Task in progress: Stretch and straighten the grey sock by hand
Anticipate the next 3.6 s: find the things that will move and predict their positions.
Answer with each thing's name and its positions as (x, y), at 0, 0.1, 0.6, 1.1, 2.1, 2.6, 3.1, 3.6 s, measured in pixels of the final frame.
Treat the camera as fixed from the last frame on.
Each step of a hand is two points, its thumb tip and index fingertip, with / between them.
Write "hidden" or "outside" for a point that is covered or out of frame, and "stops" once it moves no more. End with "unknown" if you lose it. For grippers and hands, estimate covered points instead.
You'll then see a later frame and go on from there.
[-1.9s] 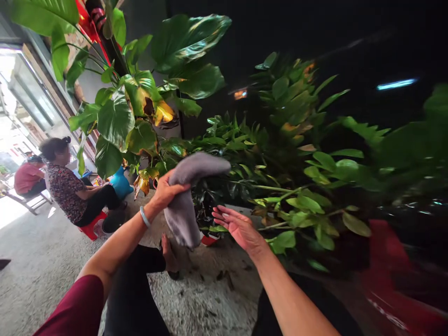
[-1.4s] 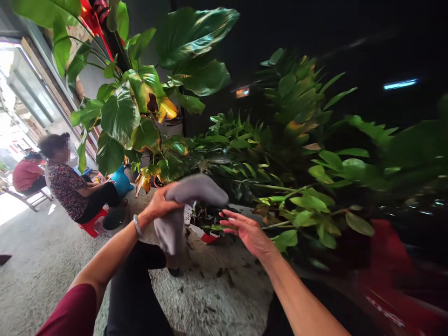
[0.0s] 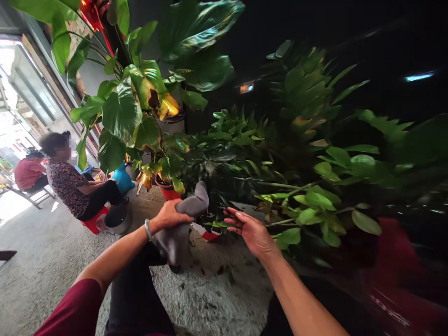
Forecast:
grey sock-like cloth: (181, 222) (181, 228) (207, 213) (201, 219) (200, 182) (177, 188) (177, 222) (193, 203)
left hand: (193, 216)/(189, 209) (197, 221)/(193, 212) (225, 208)/(226, 193) (212, 218)/(214, 204) (204, 191)/(202, 177) (182, 191)/(178, 184) (184, 216)/(181, 209) (200, 204)/(198, 193)
right hand: (236, 214)/(230, 210) (239, 214)/(234, 211) (246, 211)/(234, 212) (234, 217)/(235, 219) (229, 210)/(232, 201) (228, 213)/(229, 207) (233, 203)/(231, 195) (234, 210)/(232, 205)

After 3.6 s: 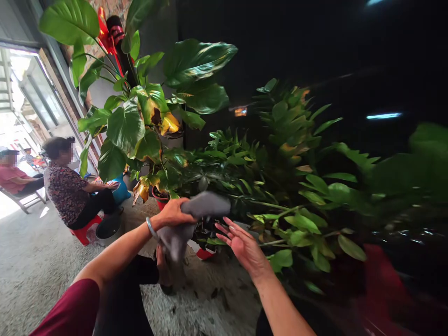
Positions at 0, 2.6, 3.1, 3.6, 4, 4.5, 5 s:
grey sock-like cloth: (189, 217) (200, 229) (200, 235) (181, 226) (175, 212) (178, 206) (181, 199)
left hand: (195, 219)/(194, 207) (210, 222)/(214, 202) (204, 232)/(209, 213) (184, 230)/(186, 212) (175, 219)/(175, 204) unknown
right hand: (228, 227)/(226, 221) (223, 239)/(223, 232) (226, 240)/(231, 237) (224, 238)/(225, 233) (222, 236)/(224, 231) (225, 236)/(226, 230) (226, 235)/(227, 230)

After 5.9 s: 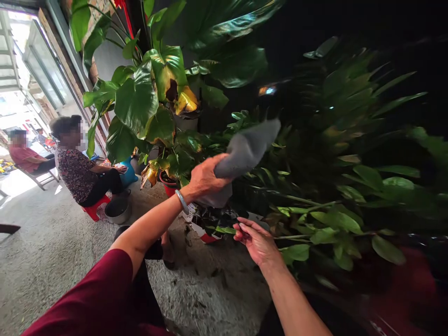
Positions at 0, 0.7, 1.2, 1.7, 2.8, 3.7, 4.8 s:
grey sock-like cloth: (233, 163) (201, 225) (172, 238) hidden (204, 215) hidden (201, 227)
left hand: (228, 183)/(228, 160) (202, 224)/(212, 206) (184, 223)/(192, 208) unknown

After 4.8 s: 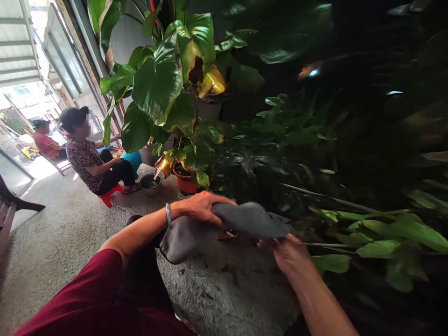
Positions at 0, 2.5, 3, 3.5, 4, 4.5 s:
grey sock-like cloth: (219, 222) (224, 190) (208, 209) (208, 229) (230, 207) (218, 222)
left hand: (224, 223)/(238, 204) (230, 192)/(230, 169) (224, 198)/(220, 179) (233, 217)/(232, 195) (257, 196)/(262, 177) (234, 218)/(241, 200)

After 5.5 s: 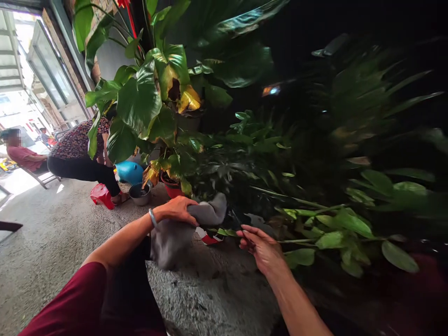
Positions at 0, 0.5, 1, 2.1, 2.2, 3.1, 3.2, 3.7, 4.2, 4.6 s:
grey sock-like cloth: (183, 229) (189, 240) (217, 213) (208, 224) (212, 234) (273, 183) (223, 227) (204, 219) (205, 230) (207, 219)
left hand: (199, 222)/(202, 207) (201, 237)/(203, 220) (218, 218)/(224, 200) (215, 215)/(204, 195) (217, 220)/(209, 200) (191, 199)/(189, 197) (191, 194)/(189, 193) (196, 189)/(197, 192) (194, 191)/(195, 191) (191, 192)/(191, 194)
right hand: (239, 231)/(244, 227) (242, 232)/(245, 228) (240, 231)/(244, 228) (212, 233)/(228, 209) (200, 235)/(223, 210) (246, 189)/(266, 187) (218, 210)/(232, 210) (194, 208)/(201, 202) (196, 215)/(198, 206) (201, 214)/(203, 203)

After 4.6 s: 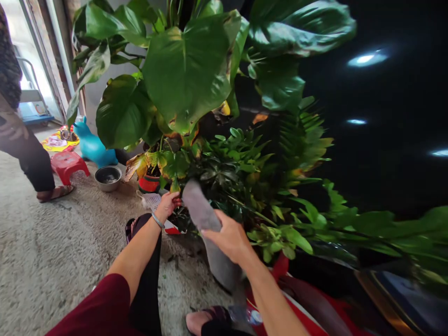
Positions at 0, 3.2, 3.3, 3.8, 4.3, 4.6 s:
grey sock-like cloth: (212, 233) (224, 215) (221, 201) (218, 204) (220, 204) (254, 229)
left hand: (180, 193)/(177, 194) (189, 208)/(187, 210) (189, 208)/(187, 210) (189, 209)/(188, 211) (190, 210)/(188, 209) (194, 209)/(192, 207)
right hand: (207, 227)/(206, 214) (219, 221)/(223, 206) (216, 220)/(221, 208) (213, 221)/(216, 211) (213, 222)/(217, 211) (245, 226)/(249, 216)

